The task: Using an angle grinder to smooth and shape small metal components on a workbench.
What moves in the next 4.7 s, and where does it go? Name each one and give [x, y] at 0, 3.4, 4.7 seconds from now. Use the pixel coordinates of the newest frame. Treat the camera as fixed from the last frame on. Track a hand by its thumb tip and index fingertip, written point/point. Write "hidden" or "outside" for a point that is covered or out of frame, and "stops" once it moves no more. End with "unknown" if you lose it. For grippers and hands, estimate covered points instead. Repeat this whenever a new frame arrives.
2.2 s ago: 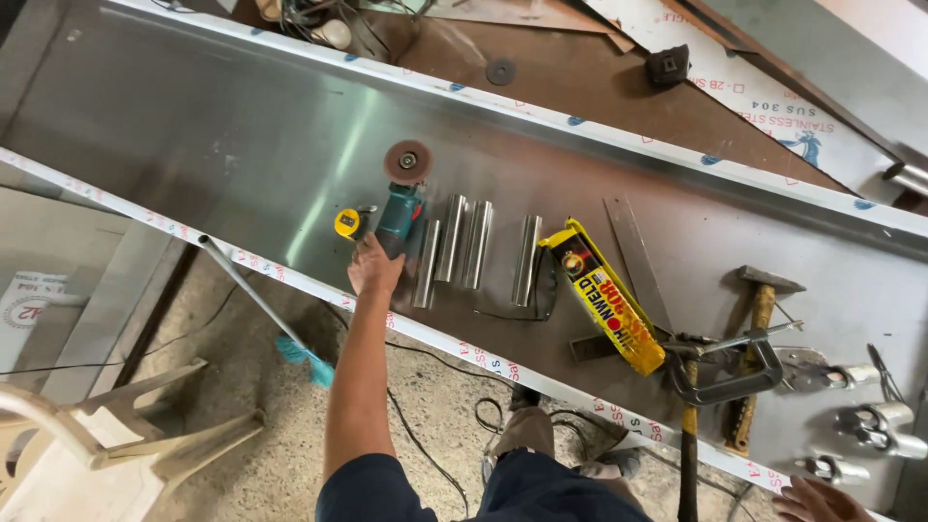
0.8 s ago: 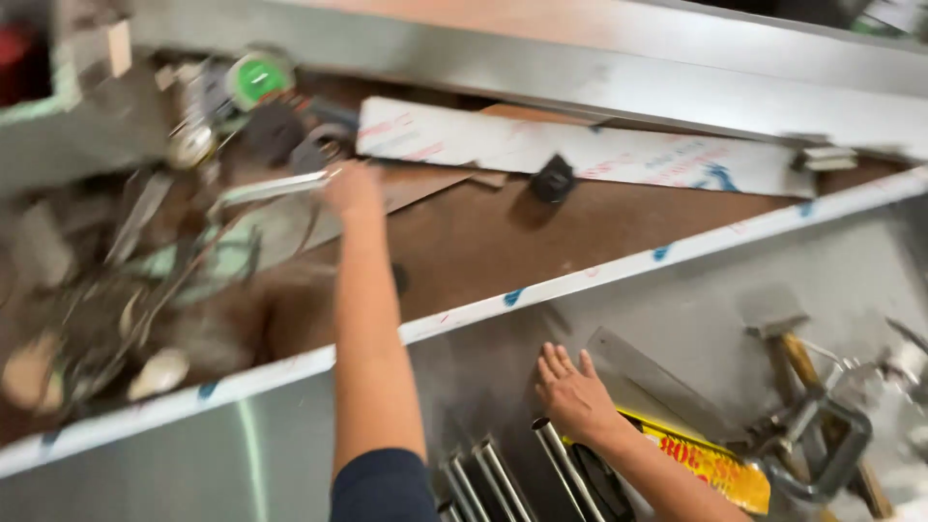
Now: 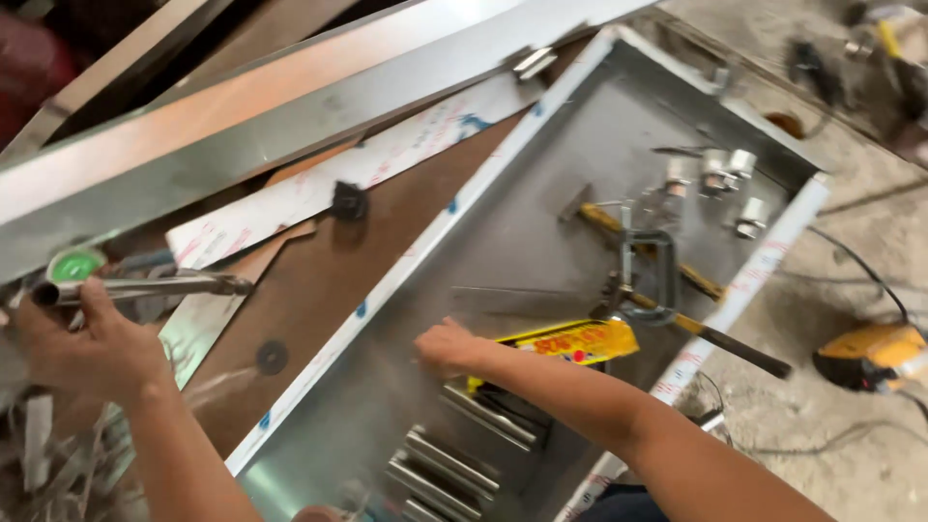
steel-handled hammer: [148, 287] hidden outside
bunch of short steel tubes: [450, 464] [347, 341] [410, 191]
left hand: [95, 284]/[58, 293] [384, 350]/[322, 314] [544, 189]/[524, 193]

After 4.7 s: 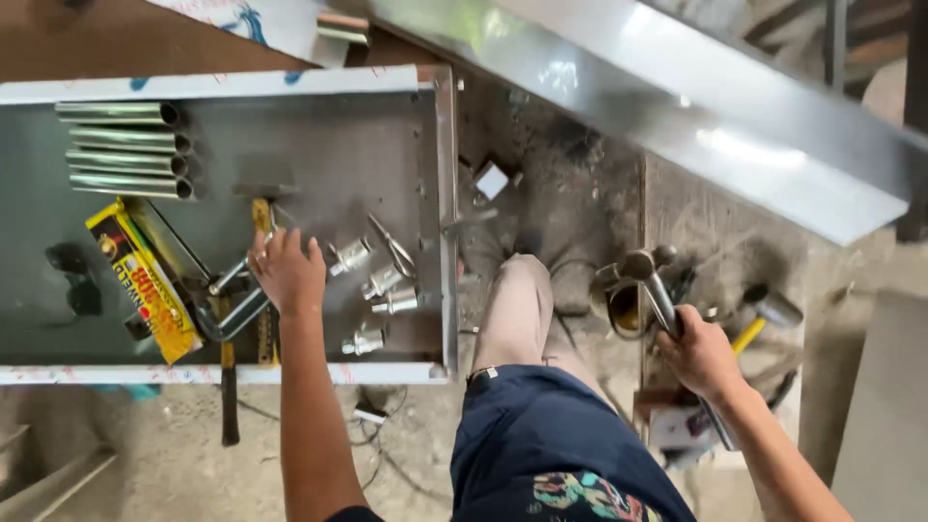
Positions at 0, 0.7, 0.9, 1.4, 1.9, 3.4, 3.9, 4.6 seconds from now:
steel-handled hammer: [673, 328] [779, 49] [612, 117] [590, 69] [604, 62] [465, 45] [365, 117] [361, 129]
long shiny stainless steel channel: [652, 94] [652, 94] [652, 94] [459, 65] [483, 10] outside [318, 65] [339, 99]
left hand: [311, 239]/[295, 231] [509, 145]/[493, 140] [604, 50]/[604, 58] outside/[561, 25] [539, 10]/[538, 20] outside [291, 67]/[291, 80] [304, 87]/[296, 102]
right hand: [660, 337]/[671, 325] [726, 61]/[739, 59] [635, 120]/[634, 101] [710, 34]/[732, 54] outside outside outside outside

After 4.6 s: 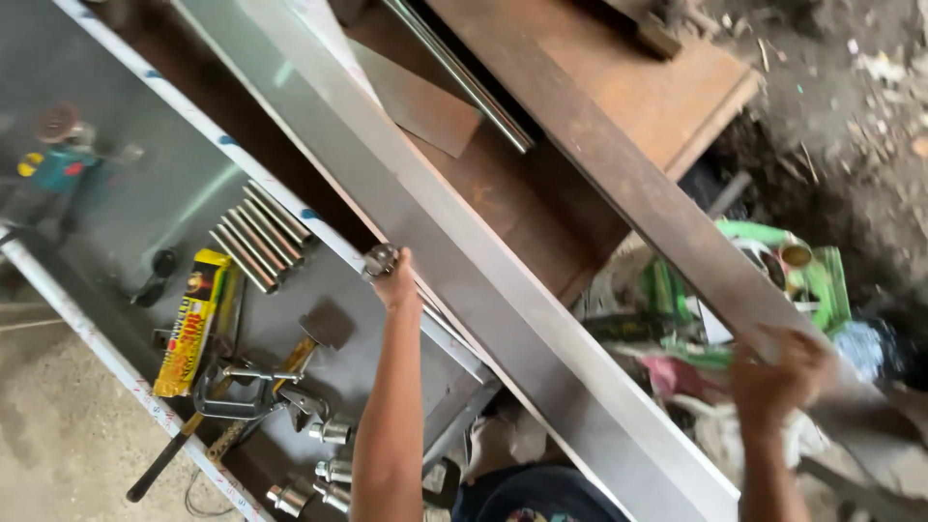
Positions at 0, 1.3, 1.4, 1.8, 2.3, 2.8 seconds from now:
steel-handled hammer: [418, 299] [411, 270] [441, 290] [502, 328] [475, 338] [469, 355]
long shiny stainless steel channel: [428, 239] [443, 214] stops
left hand: [404, 245]/[391, 243] [414, 240]/[420, 242] [453, 267]/[465, 262] [445, 375]/[444, 346] [298, 275]/[290, 277] [296, 211]/[290, 221]

